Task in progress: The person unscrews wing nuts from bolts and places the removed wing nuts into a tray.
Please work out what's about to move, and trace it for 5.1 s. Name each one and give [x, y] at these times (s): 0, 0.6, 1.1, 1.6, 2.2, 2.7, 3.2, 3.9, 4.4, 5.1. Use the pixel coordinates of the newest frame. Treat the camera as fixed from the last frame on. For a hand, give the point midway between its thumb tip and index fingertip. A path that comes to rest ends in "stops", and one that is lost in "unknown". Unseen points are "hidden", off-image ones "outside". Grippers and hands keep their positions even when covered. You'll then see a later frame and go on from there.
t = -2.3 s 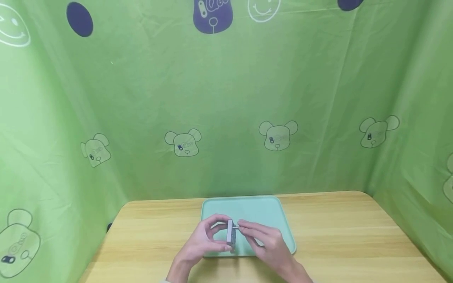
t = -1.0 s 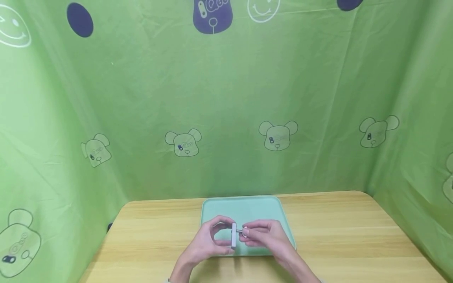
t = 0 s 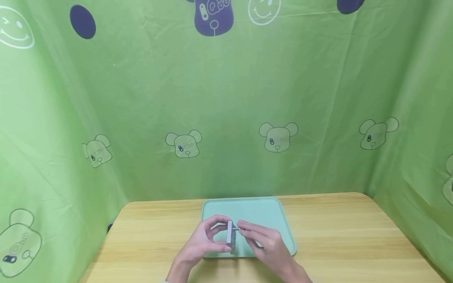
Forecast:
right hand: [252, 231] [256, 223] [255, 230] [252, 230] [252, 231] [253, 222] [257, 227] [256, 229] [253, 228] [253, 225]

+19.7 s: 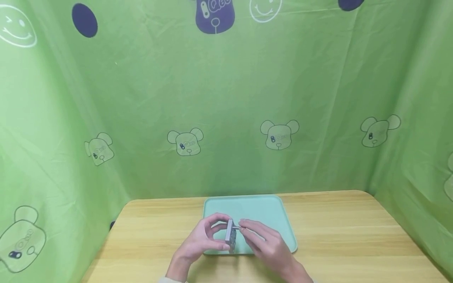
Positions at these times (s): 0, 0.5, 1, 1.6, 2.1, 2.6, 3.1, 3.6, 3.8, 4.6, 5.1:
right hand: [252, 230] [255, 218] [253, 224] [253, 228] [251, 227] [252, 229] [250, 228] [255, 219] [255, 221] [255, 229] [255, 227]

